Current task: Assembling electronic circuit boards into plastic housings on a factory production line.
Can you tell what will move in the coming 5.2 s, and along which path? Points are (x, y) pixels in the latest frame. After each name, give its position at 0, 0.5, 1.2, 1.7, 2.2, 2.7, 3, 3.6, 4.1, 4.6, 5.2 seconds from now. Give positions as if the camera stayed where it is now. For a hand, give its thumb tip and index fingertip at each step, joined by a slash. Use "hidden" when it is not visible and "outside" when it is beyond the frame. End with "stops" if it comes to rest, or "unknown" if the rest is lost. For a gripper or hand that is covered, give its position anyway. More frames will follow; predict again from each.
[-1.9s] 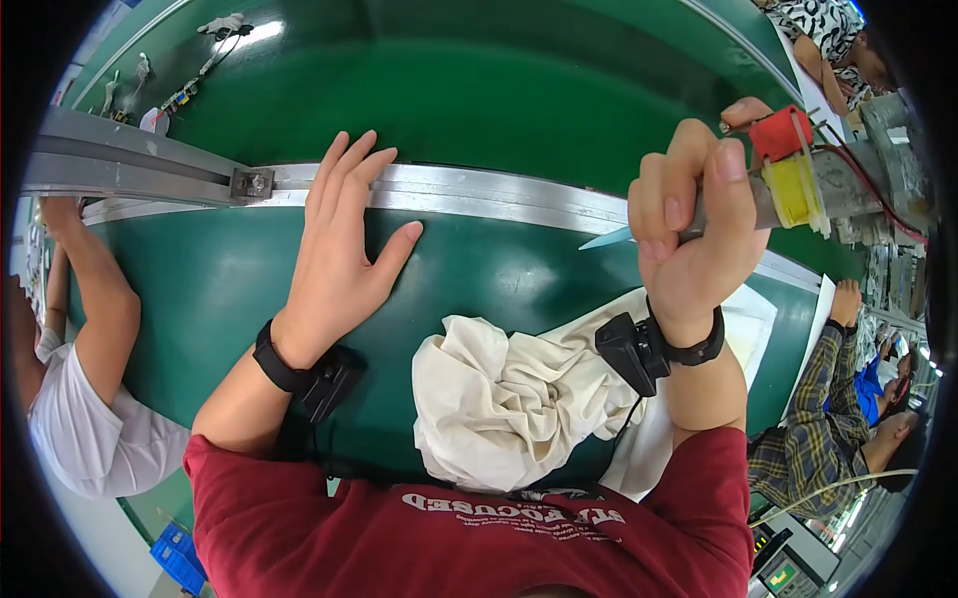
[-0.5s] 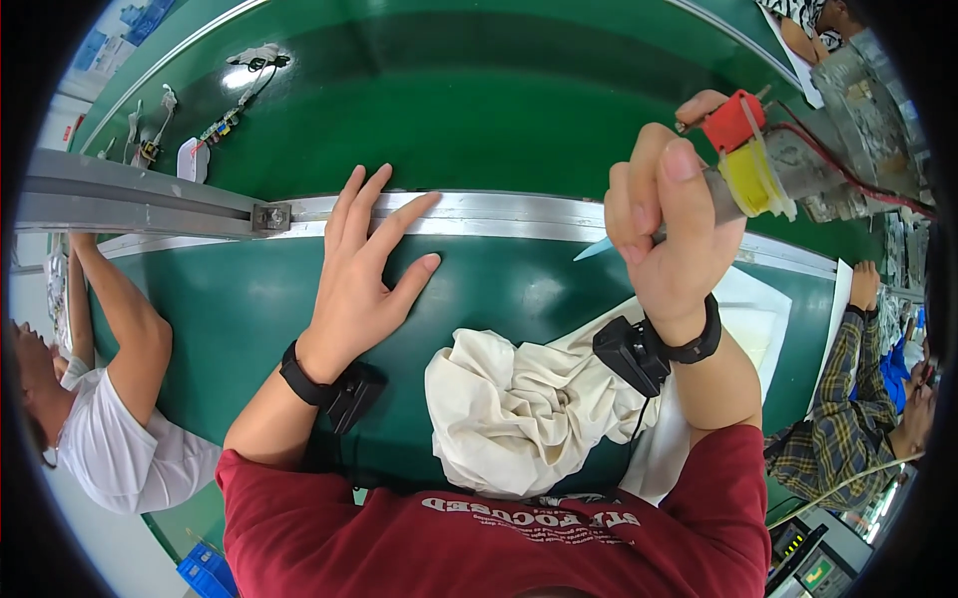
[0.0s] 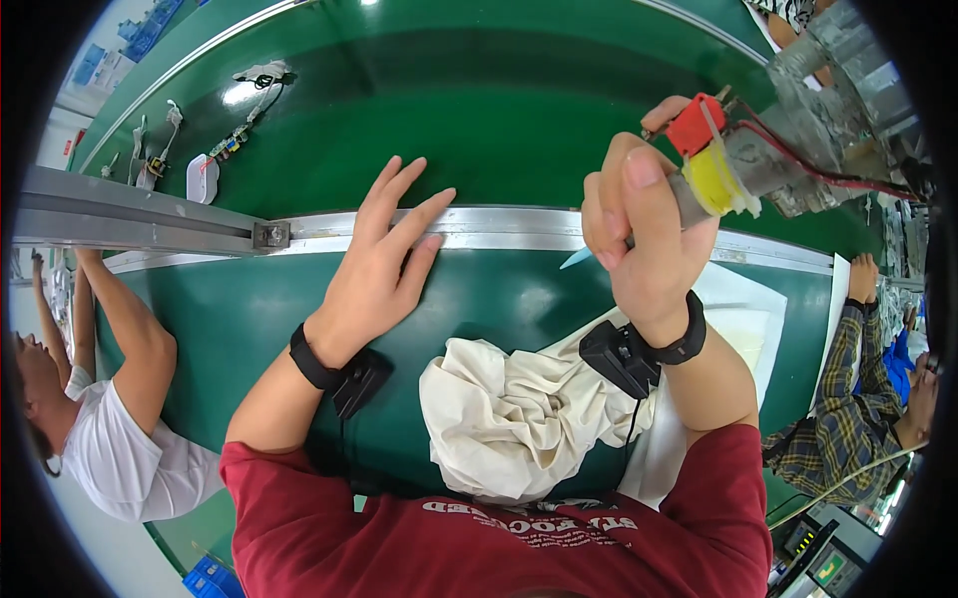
glue dispenser with blue nozzle and red switch: (716, 179) (722, 178) (721, 197) (721, 192) (713, 180) (700, 173) (693, 169) (649, 36) (591, 55) (579, 69) (582, 49)
circuit board with white housing and cable: (230, 144) (230, 144) (230, 144) (230, 144) (230, 144) (230, 144) (293, 113) (417, 252) (403, 246) (406, 240) (414, 239)
left hand: (435, 242)/(451, 193) (428, 241)/(457, 216) (424, 249)/(444, 226) (427, 242)/(452, 212) (429, 243)/(441, 224) (335, 154)/(328, 121) (305, 126)/(297, 99) (463, 237)/(476, 210) (464, 264)/(477, 227) stops
right hand: (641, 147)/(638, 106) (654, 144)/(648, 106) (644, 162)/(638, 119) (651, 153)/(645, 112) (641, 154)/(632, 109) (628, 153)/(628, 108) (621, 150)/(624, 110) outside/(535, 1) (489, 42)/(484, 17) (486, 56)/(488, 26) (476, 30)/(489, 14)

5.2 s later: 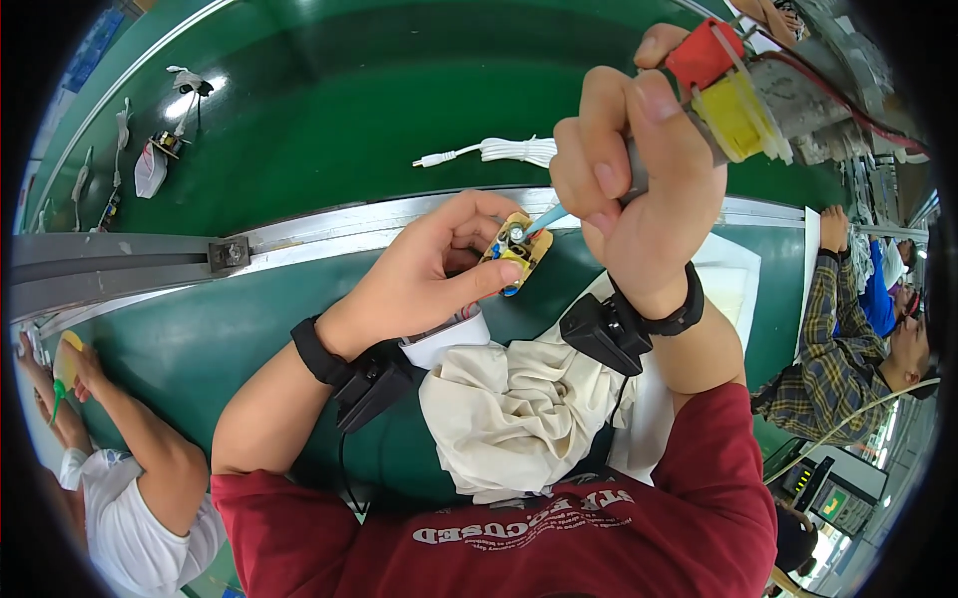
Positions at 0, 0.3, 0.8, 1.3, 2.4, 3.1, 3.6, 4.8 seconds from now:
glue dispenser with blue nozzle and red switch: (735, 115) (744, 112) (792, 152) (706, 144) hidden (721, 98) (690, 138) (675, 156)
circuit board with white housing and cable: (518, 251) (526, 255) (509, 262) (480, 32) stops
circuit board with white housing and cable: (169, 144) (169, 144) (169, 144) (169, 144) (293, 171) (396, 283) (430, 307) (398, 309)
left hand: (517, 269)/(522, 224) (517, 270)/(523, 225) (496, 274)/(521, 225) (326, 54)/(319, 6) (331, 159)/(340, 130) (421, 251)/(428, 217) (453, 299)/(472, 243) (429, 307)/(454, 245)
right hand: (652, 63)/(628, 35) (683, 62)/(645, 25) (765, 99)/(661, 14) (626, 102)/(566, 34) unknown

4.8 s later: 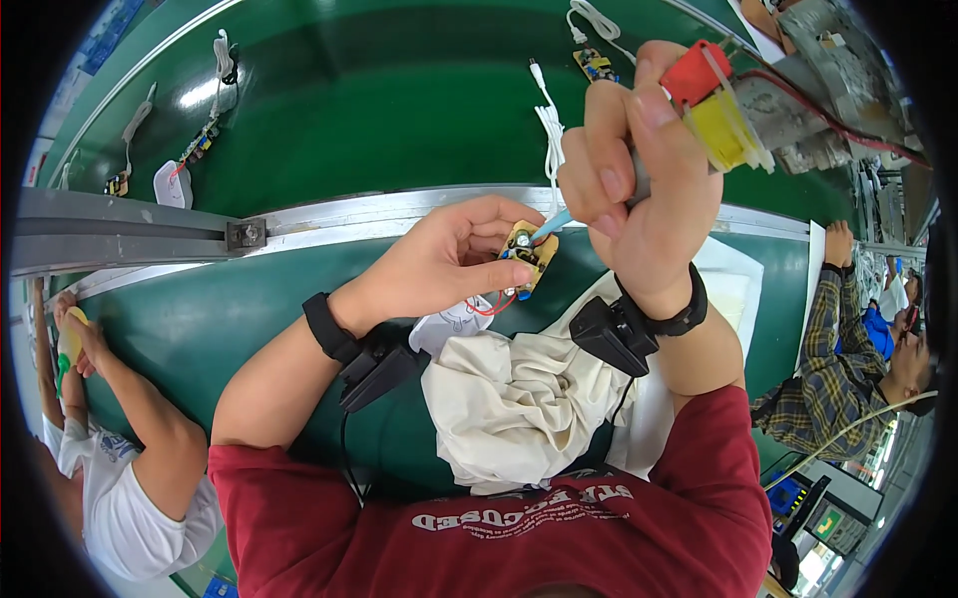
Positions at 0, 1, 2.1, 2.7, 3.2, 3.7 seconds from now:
glue dispenser with blue nozzle and red switch: (723, 132) (714, 155) (746, 161) (754, 146) (728, 164) (734, 140)
circuit board with white housing and cable: (527, 257) (486, 132) (483, 70) stops
circuit board with white housing and cable: (198, 145) (198, 145) (343, 220) (514, 304) (467, 315) (459, 317)
left hand: (529, 274)/(547, 229) (482, 141)/(498, 98) (335, 197)/(362, 181) (508, 308)/(526, 253) (485, 311)/(510, 254) (484, 313)/(512, 259)
right hand: (647, 92)/(630, 84) (650, 91)/(592, 44) (689, 116)/(633, 70) (682, 91)/(624, 61) (640, 98)/(580, 86) (650, 77)/(573, 65)

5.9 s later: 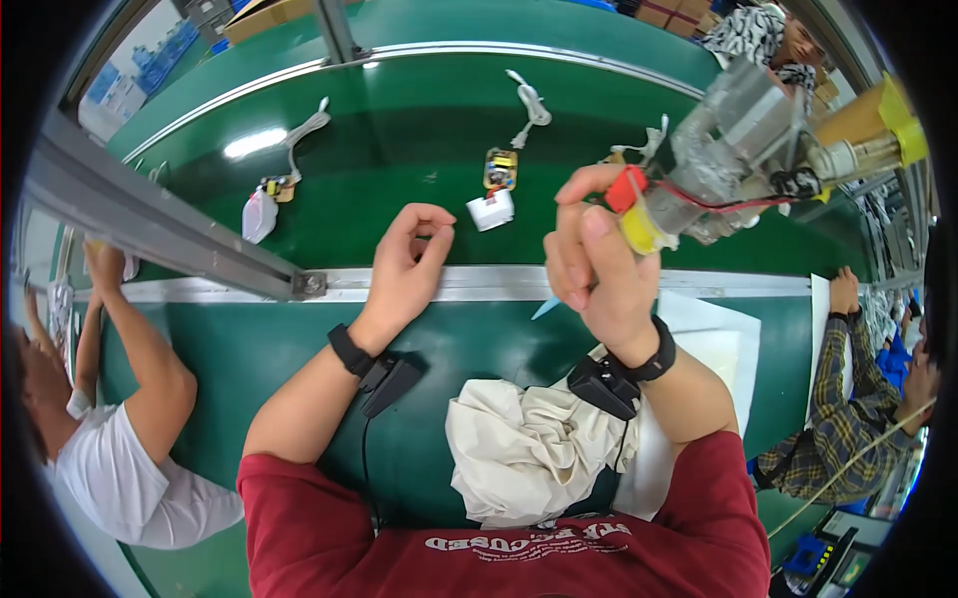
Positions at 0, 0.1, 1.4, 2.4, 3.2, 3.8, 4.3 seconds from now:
glue dispenser with blue nozzle and red switch: (645, 229) (647, 227) hidden (649, 197) (641, 207) (649, 201) (676, 200)
circuit board with white housing and cable: (278, 187) (278, 187) (354, 195) (521, 314) (524, 317) (529, 321) (521, 306)
left hand: (445, 232)/(445, 223) (448, 233)/(448, 224) (368, 196)/(364, 191) (531, 342)/(547, 303) (536, 344)/(548, 309) (536, 347)/(550, 310) (520, 328)/(538, 289)

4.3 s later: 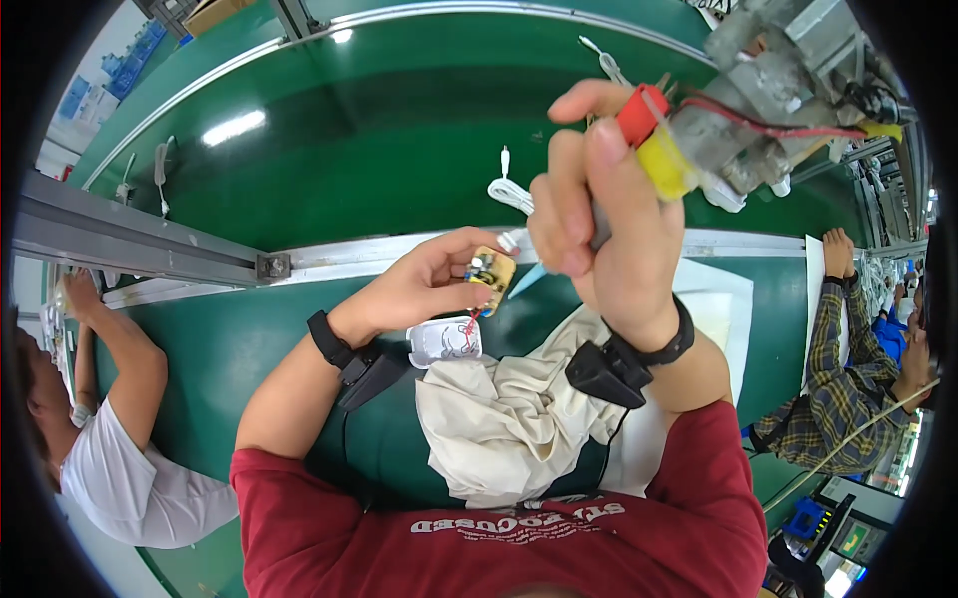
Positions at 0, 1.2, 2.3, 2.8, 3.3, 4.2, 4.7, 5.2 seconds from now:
glue dispenser with blue nozzle and red switch: (666, 164) (567, 158) (498, 144) (507, 156) (516, 149) (520, 146) (523, 145) (527, 150)
circuit board with white housing and cable: (488, 278) hidden (542, 103) (542, 103) (542, 103) (542, 103) (542, 103) hidden
right hand: (600, 120)/(556, 107) (509, 137)/(508, 143) (451, 129)/(445, 135) (447, 132)/(445, 142) (447, 126)/(446, 133) unknown

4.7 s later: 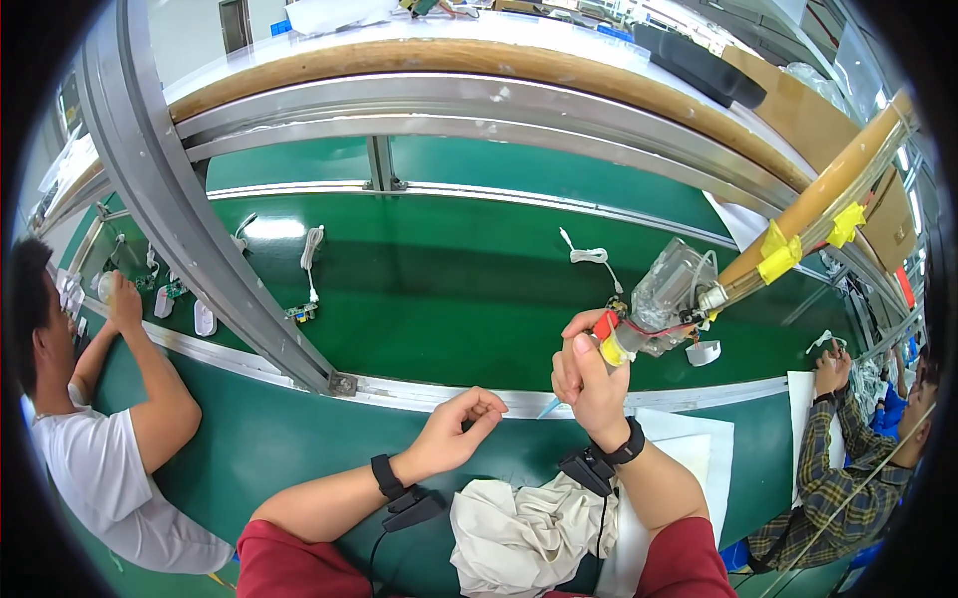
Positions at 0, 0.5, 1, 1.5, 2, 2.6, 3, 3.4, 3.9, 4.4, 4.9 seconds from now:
glue dispenser with blue nozzle and red switch: (615, 350) (616, 353) (615, 344) (614, 334) (590, 323) (585, 323) (619, 315) (604, 326) (596, 332) (602, 329) (609, 321)
circuit board with white housing and cable: (302, 312) (302, 312) (302, 312) (302, 312) (302, 312) (371, 306) (501, 401) (509, 414) (500, 409) (503, 411) (509, 415)
left hand: (497, 415)/(502, 411) (498, 419)/(502, 414) (497, 414)/(501, 409) (490, 415)/(495, 409) (415, 367)/(423, 341) (372, 304)/(377, 299) (502, 415)/(512, 395) (514, 445)/(532, 416) (518, 442)/(532, 415) (516, 446)/(529, 418) (514, 450)/(532, 417)

